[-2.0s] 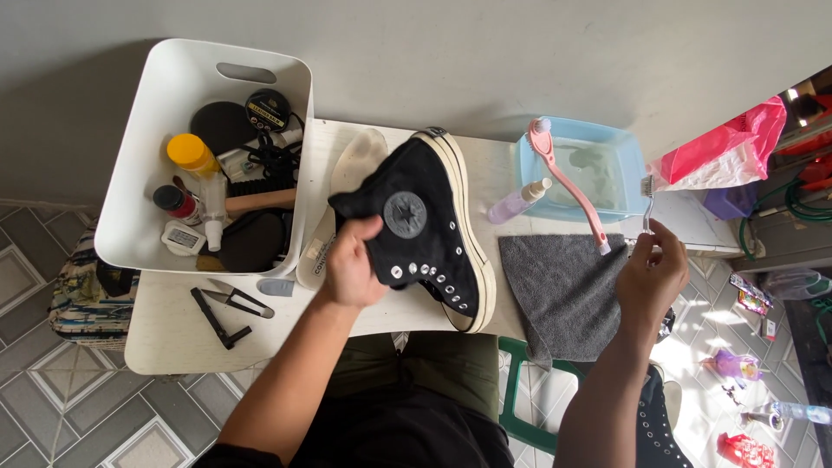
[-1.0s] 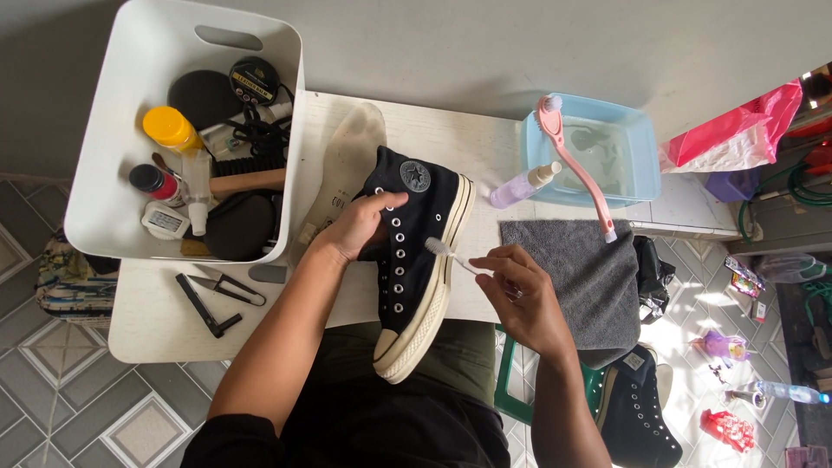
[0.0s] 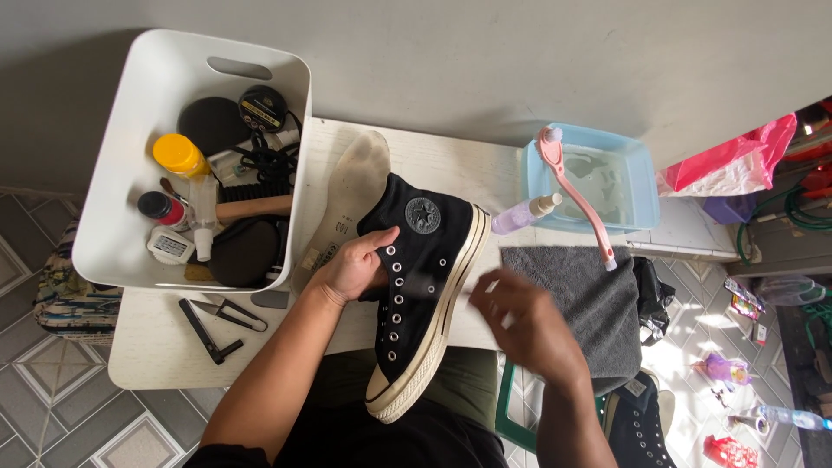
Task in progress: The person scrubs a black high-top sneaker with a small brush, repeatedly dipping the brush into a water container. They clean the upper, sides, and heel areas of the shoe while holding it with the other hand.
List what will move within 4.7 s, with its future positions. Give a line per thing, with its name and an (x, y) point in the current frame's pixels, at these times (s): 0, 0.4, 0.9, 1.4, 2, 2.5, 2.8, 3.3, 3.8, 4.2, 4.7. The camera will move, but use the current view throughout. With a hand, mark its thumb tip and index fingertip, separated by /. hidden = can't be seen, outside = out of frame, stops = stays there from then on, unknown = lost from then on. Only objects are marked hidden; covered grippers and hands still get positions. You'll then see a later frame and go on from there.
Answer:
small white toothbrush: (449, 290) (456, 286) (453, 293) (458, 272) (459, 253) (457, 245) (472, 244) (631, 192) (639, 188) (612, 177) (644, 204)
left hand: (378, 244)/(393, 230) (371, 236)/(387, 223) (384, 227)/(402, 220) (397, 217)/(417, 211) (393, 209)/(410, 203) (387, 214)/(399, 206) (398, 224)/(412, 214) (414, 253)/(416, 261) (421, 254)/(428, 253) (407, 214)/(415, 242) (405, 205)/(398, 238)
right hand: (472, 308)/(466, 313) (479, 302)/(476, 314) (483, 311)/(467, 302) (479, 293)/(476, 293) (477, 273)/(463, 259) (476, 265)/(464, 251) (492, 260)/(483, 252) (634, 195)/(632, 188) (645, 193)/(646, 184) (616, 183)/(613, 176) (653, 224)/(653, 214)

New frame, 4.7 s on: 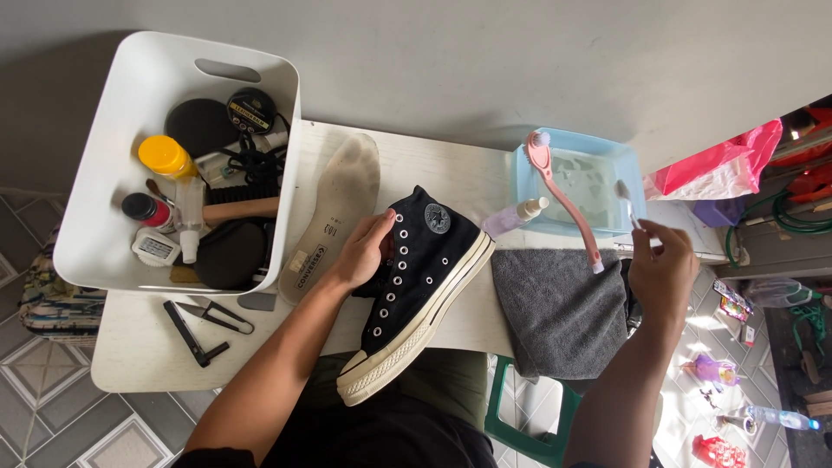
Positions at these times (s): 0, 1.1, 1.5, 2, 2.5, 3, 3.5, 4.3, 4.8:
small white toothbrush: (630, 212) (451, 236) (447, 245) (444, 222) (438, 223) (443, 246) (437, 269) (449, 268) (446, 273)
left hand: (393, 211)/(386, 244) (394, 217)/(393, 239) (390, 219)/(389, 239) (390, 217)/(389, 236) (391, 213)/(383, 236) (393, 211)/(393, 235) (394, 211)/(391, 232) (392, 211)/(394, 226) (394, 207)/(394, 237)
right hand: (640, 231)/(640, 221) (470, 246)/(459, 239) (465, 254)/(450, 248) (460, 233)/(450, 228) (456, 231)/(444, 226) (462, 251)/(449, 250) (450, 272)/(441, 271) (468, 271)/(455, 268) (462, 277)/(447, 268)

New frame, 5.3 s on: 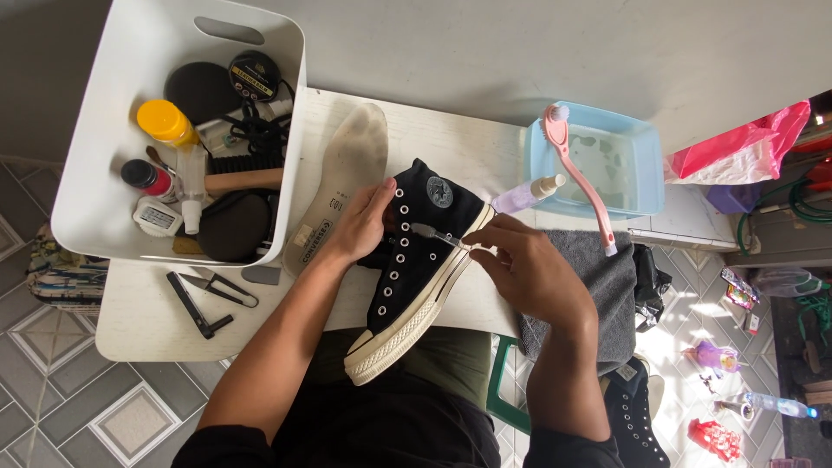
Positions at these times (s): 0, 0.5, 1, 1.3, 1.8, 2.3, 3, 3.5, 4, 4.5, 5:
black high-top sneaker: (419, 265) (423, 267) (423, 266) (424, 266) (425, 265) (424, 269) (428, 274) (432, 227) (436, 231) (425, 238) (426, 239)
small white toothbrush: (454, 241) (430, 304) (428, 293) (416, 310) (420, 304) (465, 235) (638, 169) (662, 194) (605, 205) (480, 226) (508, 229)
left hand: (392, 178)/(386, 218) (398, 179)/(388, 222) (402, 179)/(398, 227) (402, 180)/(401, 225) (403, 181)/(401, 224) (397, 183)/(408, 220) (421, 221)/(437, 215) (410, 249)/(416, 226) (396, 247)/(408, 214) (410, 263)/(442, 238) (404, 271)/(434, 253)
right hand: (473, 255)/(460, 244) (452, 315)/(435, 313) (450, 309)/(428, 308) (440, 315)/(423, 316) (448, 312)/(433, 314) (486, 254)/(477, 240) (637, 174)/(634, 167) (668, 215)/(666, 202) (614, 233)/(610, 215) (498, 270)/(490, 243) (516, 256)/(509, 228)

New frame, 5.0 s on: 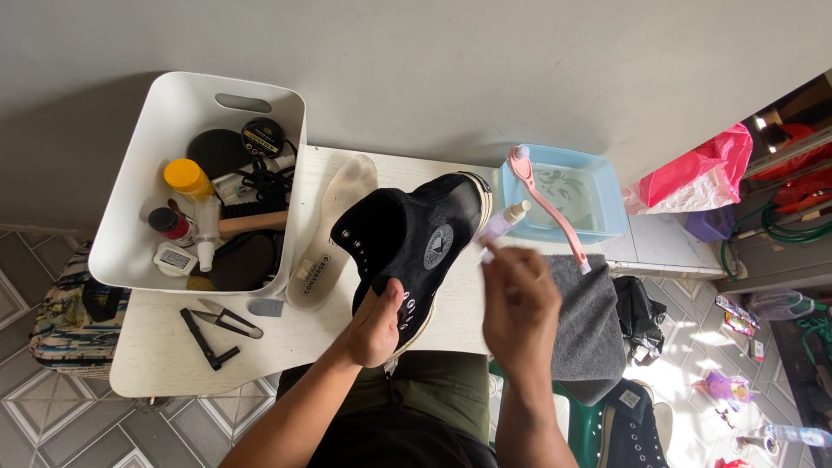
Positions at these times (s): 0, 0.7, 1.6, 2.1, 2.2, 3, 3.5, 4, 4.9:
black high-top sneaker: (413, 257) (416, 277) (414, 284) stops
small white toothbrush: (481, 241) (467, 234) (443, 230) (434, 208) (421, 214) (415, 224) (421, 217) (431, 207) (423, 258)
left hand: (396, 287)/(422, 270) (383, 258)/(420, 239) (378, 213)/(412, 218) (395, 244)/(408, 219) (390, 255)/(399, 235) (399, 257)/(413, 231) (396, 254)/(412, 230) (396, 254)/(412, 224) (351, 245)/(370, 231)
right hand: (490, 263)/(481, 239) (482, 257)/(474, 241) (461, 243)/(451, 234) (450, 220)/(440, 207) (440, 229)/(427, 215) (434, 237)/(421, 226) (440, 234)/(427, 222) (445, 219)/(435, 208) (441, 263)/(427, 261)

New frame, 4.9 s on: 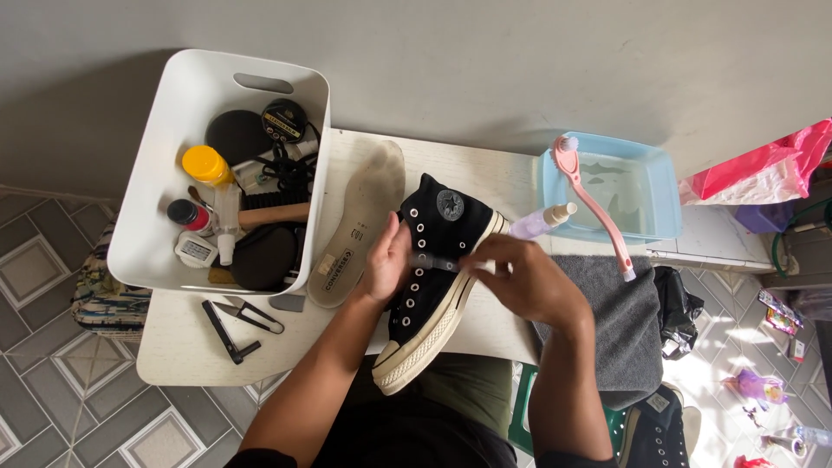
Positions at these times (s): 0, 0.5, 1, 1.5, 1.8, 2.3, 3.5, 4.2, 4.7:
small white toothbrush: (452, 265) (444, 230) (441, 219) (453, 278) (471, 275) (506, 236) (471, 236) (603, 212) (649, 195)
left hand: (375, 234)/(394, 218) (364, 213)/(421, 202) (353, 207)/(427, 189) (351, 212)/(428, 194) (368, 208)/(424, 192) (399, 232)/(412, 228) (405, 224)/(408, 215) stops
right hand: (473, 272)/(457, 269) (463, 235)/(452, 227) (462, 227)/(449, 219) (475, 291)/(460, 283) (490, 295)/(479, 282) (515, 250)/(510, 237) (486, 255)/(474, 238) (608, 220)/(603, 205) (658, 211)/(654, 201)

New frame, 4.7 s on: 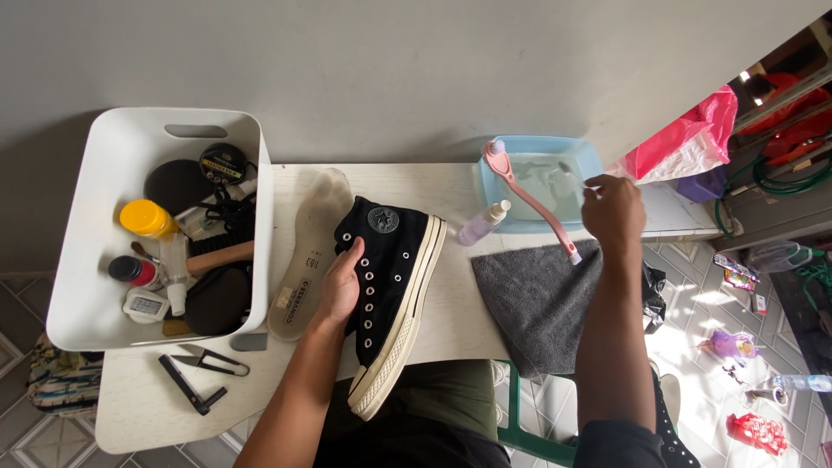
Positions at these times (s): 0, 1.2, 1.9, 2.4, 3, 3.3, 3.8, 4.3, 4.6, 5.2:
small white toothbrush: (580, 182) (415, 240) (407, 269) (399, 266) (421, 245) (440, 238) (428, 243) (438, 237) (435, 241) (429, 261)
left hand: (354, 246)/(358, 238) (349, 242)/(360, 234) (321, 232)/(359, 225) (322, 239)/(357, 230) (320, 244)/(349, 233) (322, 246)/(344, 232) stops
right hand: (590, 195)/(585, 187) (432, 255)/(421, 241) (425, 276)/(414, 266) (417, 275)/(407, 267) (438, 256)/(427, 245) (453, 252)/(445, 240) (446, 257)/(437, 243) (451, 250)/(444, 239) (449, 255)/(442, 242) (448, 277)/(439, 262)

